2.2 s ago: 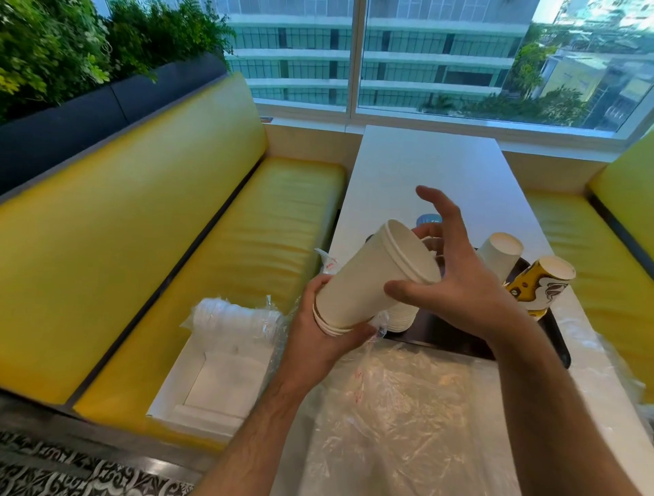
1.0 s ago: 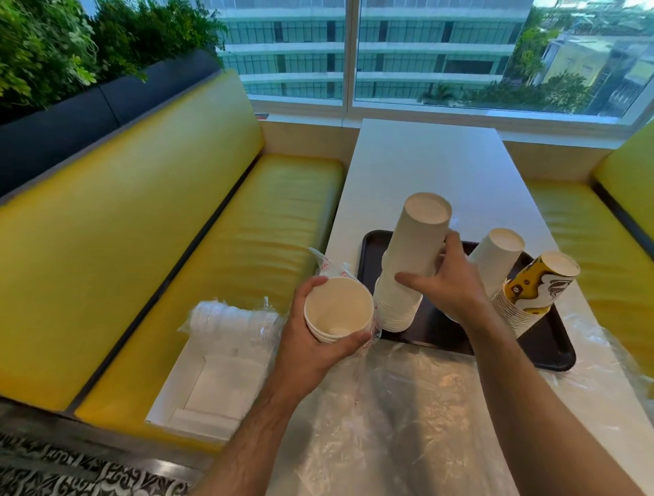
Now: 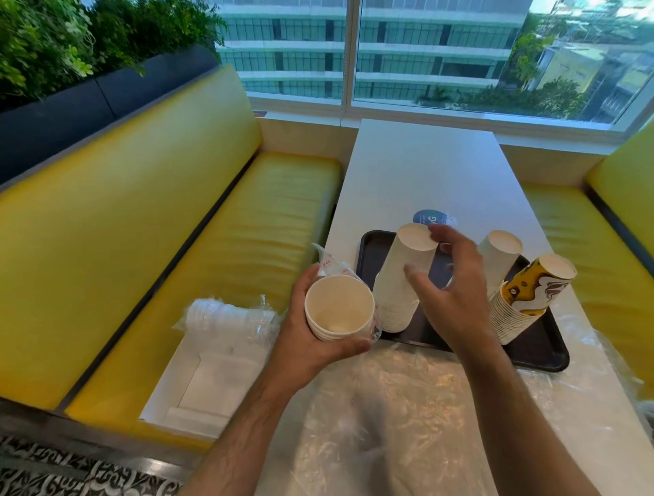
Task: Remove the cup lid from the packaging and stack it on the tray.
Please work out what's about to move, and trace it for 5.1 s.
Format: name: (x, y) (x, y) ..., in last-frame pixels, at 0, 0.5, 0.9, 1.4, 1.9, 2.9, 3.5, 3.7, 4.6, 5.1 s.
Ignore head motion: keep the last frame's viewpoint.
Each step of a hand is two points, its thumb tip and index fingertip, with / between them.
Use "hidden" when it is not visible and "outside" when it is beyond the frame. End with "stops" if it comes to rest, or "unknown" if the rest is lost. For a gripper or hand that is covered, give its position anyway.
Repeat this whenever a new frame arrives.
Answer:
stack of white paper cups: (339, 309) (336, 321) (332, 330) (325, 329) (336, 327) (341, 317) (342, 315) (342, 316) (345, 323) (345, 323)
nested white paper cups: hidden (326, 311) (312, 305) (310, 310) (328, 278) (443, 217) (410, 262) (410, 262) (401, 274) (401, 274)
clear plastic sleeve with red print: (358, 358) (334, 376) (339, 378) (342, 373) (346, 370) (356, 367) (356, 366) (355, 369) (354, 385) (331, 369)
left hand: (370, 349)/(324, 268) (364, 354)/(329, 288) (362, 349)/(340, 295) (369, 340)/(325, 278) (368, 341)/(326, 281) (366, 342)/(331, 288) (372, 341)/(330, 285) (367, 343)/(331, 287) (375, 369)/(328, 285) (331, 401)/(327, 400)
right hand: (403, 265)/(429, 228) (326, 349)/(338, 263) (328, 327)/(341, 253) (323, 327)/(343, 263) (361, 269)/(382, 192) (408, 268)/(445, 212) (387, 296)/(420, 262) (385, 297)/(420, 263) (371, 319)/(356, 295) (346, 375)/(363, 290)

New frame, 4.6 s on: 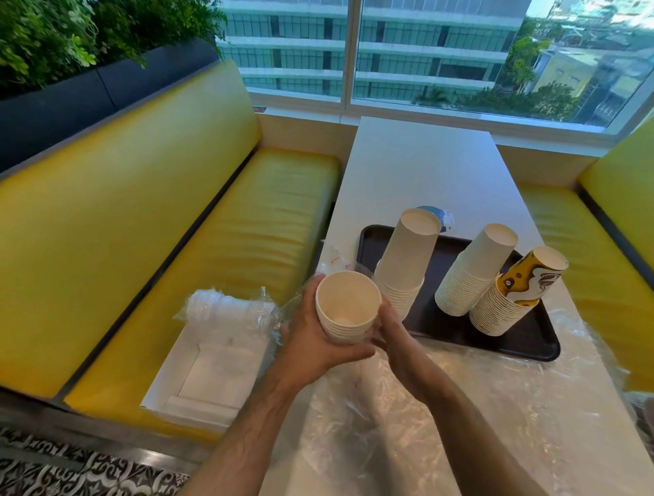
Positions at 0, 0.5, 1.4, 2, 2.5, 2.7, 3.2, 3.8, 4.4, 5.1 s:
stack of white paper cups: (347, 309) (347, 310) (344, 310) (347, 314) (342, 315) (341, 313) (337, 324) (342, 325) (345, 309) (346, 309)
nested white paper cups: hidden hidden hidden hidden (341, 310) (337, 309) (339, 297) (378, 291) (427, 198) (423, 243)
clear plastic sleeve with red print: (356, 368) (333, 354) (336, 358) (342, 358) (350, 370) (350, 367) (353, 366) (358, 362) (360, 357) (363, 355)
left hand: (376, 353)/(330, 273) (332, 385)/(329, 385) (352, 347)/(313, 305) (359, 368)/(292, 300) (376, 348)/(322, 274) (374, 331)/(329, 272) (379, 322)/(330, 275) (379, 328)/(327, 278) (380, 332)/(330, 277) (378, 333)/(330, 281)
right hand: (373, 304)/(358, 284) (347, 359)/(364, 279) (335, 353)/(350, 304) (348, 378)/(366, 292) (339, 337)/(351, 252) (333, 332)/(350, 247) (335, 300)/(352, 223) (398, 298)/(408, 226) (406, 250)/(442, 197) (386, 273)/(423, 251)

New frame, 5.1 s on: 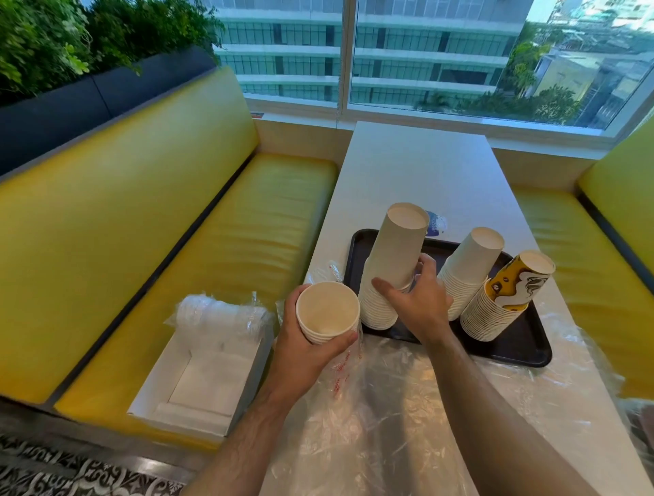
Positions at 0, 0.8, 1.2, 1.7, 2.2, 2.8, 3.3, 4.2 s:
stack of white paper cups: (328, 314) (326, 320) (324, 326) (324, 338) (322, 338) (328, 319) stops
nested white paper cups: (398, 246) (384, 249) (384, 249) (384, 249) (384, 249) (384, 249) (384, 249) hidden
nested white paper cups: hidden (319, 314) (315, 318) (299, 317) (334, 324) (398, 242) (418, 207) (386, 248)
clear plastic sleeve with red print: (344, 361) (337, 375) (338, 374) (340, 372) (342, 370) (345, 367) (345, 366) (343, 372)
left hand: (359, 338)/(314, 285) (360, 342)/(314, 286) (354, 345)/(314, 289) (357, 338)/(313, 290) (355, 342)/(316, 292) (358, 341)/(315, 288) (359, 343)/(315, 289) (360, 353)/(313, 290)
right hand: (371, 277)/(410, 255) (318, 330)/(337, 265) (312, 337)/(330, 262) (343, 271)/(368, 224) (384, 319)/(381, 256) (382, 289)/(411, 209) (384, 246)/(429, 196) (386, 280)/(431, 249)

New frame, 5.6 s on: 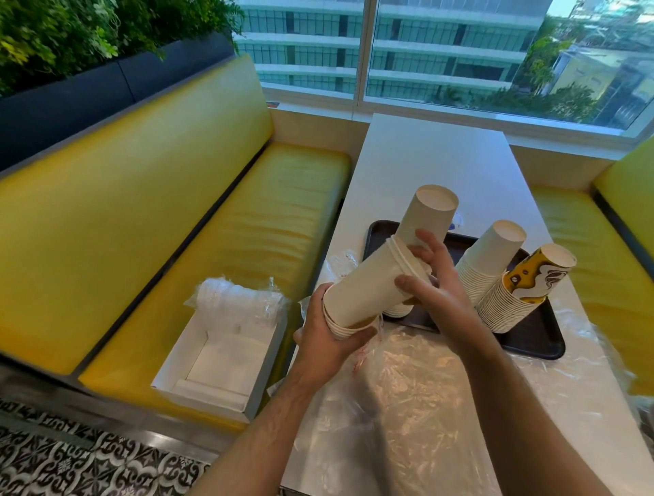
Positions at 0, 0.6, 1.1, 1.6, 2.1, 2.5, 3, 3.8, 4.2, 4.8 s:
stack of white paper cups: (345, 327) (348, 321) (350, 309) (351, 309) (350, 309) (351, 310) (347, 315) (347, 330) (344, 330) (347, 320)
nested white paper cups: (374, 285) (393, 285) (451, 194) (461, 183) (441, 215) (435, 219) stops
nested white paper cups: hidden hidden hidden hidden hidden hidden (349, 304) (363, 279) (375, 293) (383, 295)
right hand: (396, 278)/(414, 228) (401, 324)/(403, 246) (399, 260)/(436, 192) (409, 226)/(457, 185) (398, 255)/(441, 220) (413, 245)/(457, 218) (340, 340)/(354, 263) (357, 276)/(387, 227) (396, 302)/(403, 245) (392, 339)/(396, 272)

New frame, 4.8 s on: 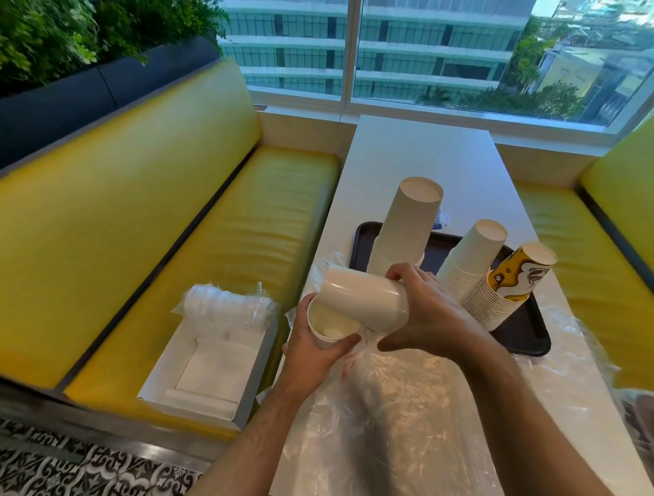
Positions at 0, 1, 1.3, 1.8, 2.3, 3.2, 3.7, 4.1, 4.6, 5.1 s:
stack of white paper cups: (332, 324) (336, 318) (336, 318) (336, 319) (330, 319) (347, 291) (355, 270) (433, 121) (419, 198) (416, 205)
nested white paper cups: (365, 299) (435, 167) (423, 199) (414, 212) (402, 210) (402, 210) (402, 210) (402, 210) hidden hidden
clear plastic sleeve with red print: (346, 363) (349, 360) (349, 361) (347, 362) (343, 368) (341, 350) (338, 335) (338, 325) (338, 325) (334, 313)
left hand: (363, 335)/(321, 289) (365, 339)/(322, 292) (366, 338)/(322, 292) (364, 340)/(320, 295) (358, 348)/(312, 294) (340, 331)/(320, 309) (321, 317)/(328, 310) (317, 317)/(324, 308) (316, 316)/(321, 307) (304, 306)/(309, 295)
right hand: (376, 342)/(380, 274) (400, 211)/(451, 160) (394, 236)/(436, 191) (390, 248)/(435, 208) (322, 347)/(332, 271) (356, 283)/(366, 225) (375, 306)/(373, 243) (400, 187)/(456, 139) (392, 234)/(434, 205) (389, 244)/(432, 213)

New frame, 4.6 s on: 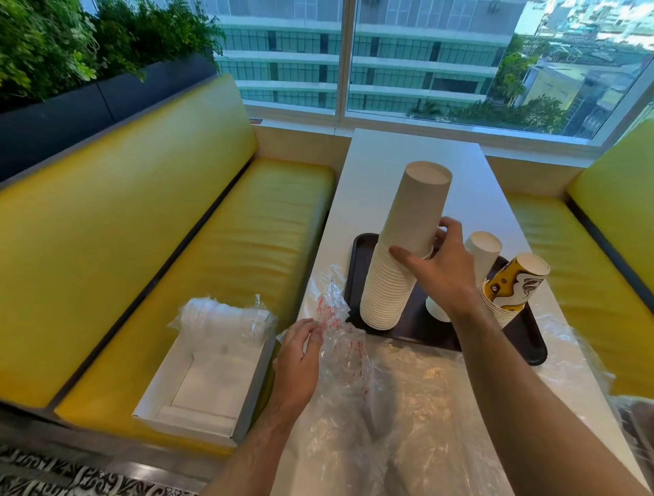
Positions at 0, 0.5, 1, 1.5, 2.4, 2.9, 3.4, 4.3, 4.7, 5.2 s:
clear plastic sleeve with red print: (338, 337) (334, 325) (332, 303) (352, 311) (402, 345) (410, 305) (416, 312) (420, 311) (416, 313) (397, 314)
left hand: (316, 330)/(321, 320) (304, 319)/(309, 308) (285, 296)/(290, 284) (281, 315)/(295, 293) (347, 307)/(337, 326) (291, 295)/(299, 288) (283, 272)/(324, 298) (287, 259)/(326, 275) (297, 272)/(301, 264) (269, 315)/(276, 258)
right hand: (391, 247)/(430, 219) (387, 256)/(428, 226) (398, 287)/(415, 275) (409, 324)/(410, 291) (480, 339)/(460, 285) (521, 323)/(533, 271) (537, 338)/(542, 289) (556, 348)/(560, 298) (552, 343)/(553, 296) (553, 375)/(543, 298)

